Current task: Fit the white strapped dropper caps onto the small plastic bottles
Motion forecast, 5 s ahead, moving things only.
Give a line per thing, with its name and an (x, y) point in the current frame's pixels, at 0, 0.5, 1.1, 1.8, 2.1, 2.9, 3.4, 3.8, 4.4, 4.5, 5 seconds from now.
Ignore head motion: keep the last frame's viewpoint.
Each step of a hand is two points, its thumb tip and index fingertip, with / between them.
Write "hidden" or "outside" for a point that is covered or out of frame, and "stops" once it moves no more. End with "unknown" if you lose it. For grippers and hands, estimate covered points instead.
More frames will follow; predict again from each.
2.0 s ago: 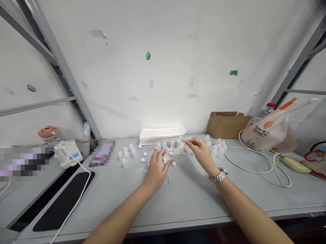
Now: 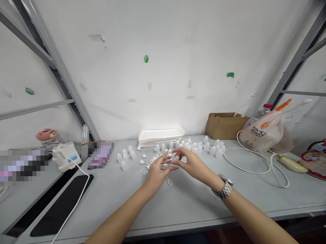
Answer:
small translucent plastic bottle: (173, 159) (152, 148) (152, 151) (161, 155) (160, 155) (166, 161) stops
left hand: (174, 166)/(170, 152) (158, 150)/(157, 150) (158, 150)/(159, 150) (169, 159)/(163, 150) (167, 157)/(163, 149) (171, 164)/(169, 159) (171, 162)/(165, 154) (171, 161)/(165, 153) stops
right hand: (175, 159)/(172, 152) (172, 159)/(171, 159) (176, 155)/(176, 158) (172, 155)/(171, 158) (172, 157)/(170, 159) (169, 154)/(169, 155) (168, 156)/(167, 157) (171, 154)/(168, 158) stops

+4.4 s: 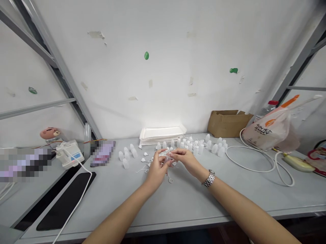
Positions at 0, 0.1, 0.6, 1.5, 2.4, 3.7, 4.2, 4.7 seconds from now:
left hand: (172, 159)/(166, 150) (172, 159)/(166, 150) (171, 159)/(166, 148) (169, 161)/(163, 146) (167, 163)/(163, 146) (165, 164)/(163, 147) (166, 164)/(163, 147) (170, 161)/(164, 148)
right hand: (170, 154)/(169, 157) (170, 155)/(169, 157) (170, 154)/(169, 158) (171, 160)/(164, 158) (173, 160)/(169, 162) (170, 163)/(170, 167) (168, 160)/(166, 162) (168, 157)/(166, 157)

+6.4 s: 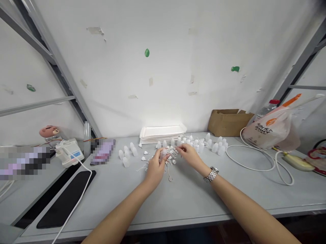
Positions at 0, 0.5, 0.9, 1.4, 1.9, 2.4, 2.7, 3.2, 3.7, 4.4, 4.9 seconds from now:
small translucent plastic bottle: (163, 154) (161, 153) (161, 154) (168, 157) (170, 157) (170, 157) (169, 156) (170, 157) stops
white strapped dropper cap: (174, 162) (174, 160) (177, 148) (173, 152) (173, 153) (172, 153) (172, 151) (172, 154) stops
left hand: (167, 155)/(168, 150) (167, 153)/(165, 150) (166, 153)/(164, 148) (174, 158)/(173, 154) (175, 157)/(170, 149) (176, 157)/(169, 148) (174, 156)/(168, 147) (176, 158)/(171, 149) (172, 160)/(168, 147) (170, 161)/(168, 147) (169, 161)/(167, 147)
right hand: (175, 148)/(176, 152) (174, 159)/(177, 159) (177, 146)/(176, 144) (174, 149)/(172, 148) (175, 152)/(172, 151) (174, 149)/(172, 150) (175, 148)/(172, 148) (174, 152)/(175, 154) (173, 152)/(172, 152) (172, 152)/(174, 154) (171, 151)/(177, 158)

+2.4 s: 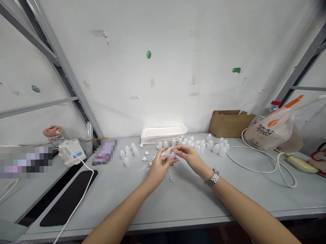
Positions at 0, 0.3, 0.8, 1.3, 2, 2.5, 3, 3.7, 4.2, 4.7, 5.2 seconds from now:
small translucent plastic bottle: (171, 157) (170, 157) (170, 158) (169, 159) (169, 160) (169, 160) (164, 156) (163, 153) (165, 155) (167, 155) (164, 157)
white strapped dropper cap: (173, 153) (173, 152) (173, 155) (172, 155) (171, 156) (171, 156) (167, 156) (169, 155) (170, 156) (171, 154) (172, 153)
left hand: (177, 158)/(170, 148) (175, 157)/(169, 148) (177, 159)/(172, 149) (173, 160)/(168, 148) (171, 161)/(168, 148) (170, 161)/(168, 148) (170, 155)/(169, 150) (167, 151)/(167, 152) (169, 152)/(169, 155) (172, 154)/(171, 157) (170, 156)/(170, 151)
right hand: (175, 150)/(173, 151) (176, 149)/(173, 149) (175, 153)/(175, 154) (174, 153)/(173, 153) (173, 153)/(175, 154) (172, 152)/(178, 159) (179, 143)/(177, 146) (172, 159)/(172, 153) (173, 155)/(173, 154) (173, 152)/(174, 151) (178, 147)/(179, 151)

